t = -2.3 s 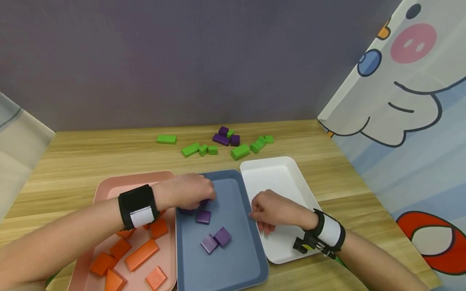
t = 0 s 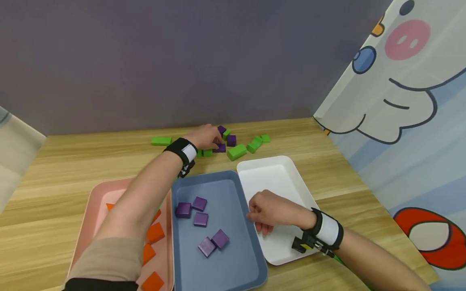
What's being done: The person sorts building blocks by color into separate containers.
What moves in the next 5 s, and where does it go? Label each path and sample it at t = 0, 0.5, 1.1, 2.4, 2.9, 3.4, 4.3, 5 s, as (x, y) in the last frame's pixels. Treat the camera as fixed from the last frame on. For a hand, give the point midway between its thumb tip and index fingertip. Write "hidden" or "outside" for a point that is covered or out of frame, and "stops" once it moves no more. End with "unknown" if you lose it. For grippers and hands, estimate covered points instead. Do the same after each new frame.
long purple rectangular block: (219, 148) (219, 148) (219, 162) (224, 222) stops
purple cube: (232, 141) (232, 141) (232, 141) (232, 141) (232, 141) (232, 141) (233, 145) (223, 148)
left hand: (222, 147) (222, 150) (223, 166) (222, 221) (231, 212) (230, 157) (235, 145) (223, 149)

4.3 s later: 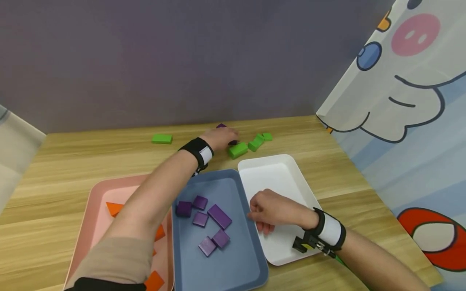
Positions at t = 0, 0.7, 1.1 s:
purple cube: (233, 141) (223, 145) (220, 144)
left hand: (235, 142) (223, 145) (224, 148)

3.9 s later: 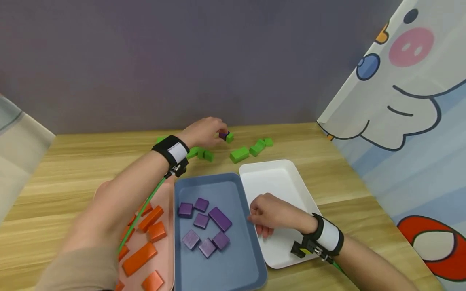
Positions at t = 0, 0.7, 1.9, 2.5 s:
dark purple cube: (224, 134) (224, 135) (220, 137) (223, 153)
left hand: (226, 140) (228, 134) (224, 141) (226, 157)

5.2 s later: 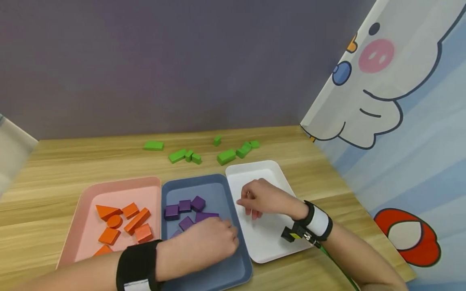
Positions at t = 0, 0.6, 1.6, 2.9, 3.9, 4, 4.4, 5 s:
small green square block: (255, 144) (255, 144) (255, 144) (260, 139) (225, 192) stops
left hand: (231, 248) (239, 247) (223, 258) stops
right hand: (243, 207) (262, 146) (258, 142) (261, 141) (225, 196) (225, 197) (226, 193) (240, 154)

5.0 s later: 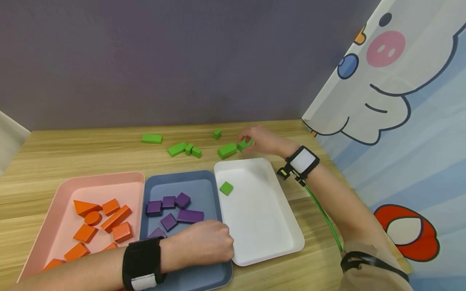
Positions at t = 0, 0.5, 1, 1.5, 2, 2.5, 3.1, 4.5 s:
green arch block: (245, 145) (245, 145) (244, 146) (246, 148) (249, 143) (241, 164) (243, 184) (245, 186)
right hand: (242, 148) (244, 143) (247, 148) (250, 150) (251, 147) (245, 165) (249, 185) (239, 152)

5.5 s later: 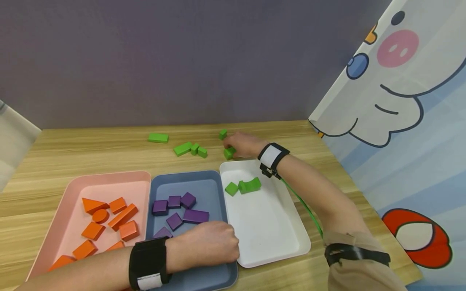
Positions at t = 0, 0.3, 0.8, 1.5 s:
thick green rectangular block: (230, 152) (231, 152) (231, 148) (237, 169)
right hand: (232, 155) (232, 155) (231, 151) (239, 170)

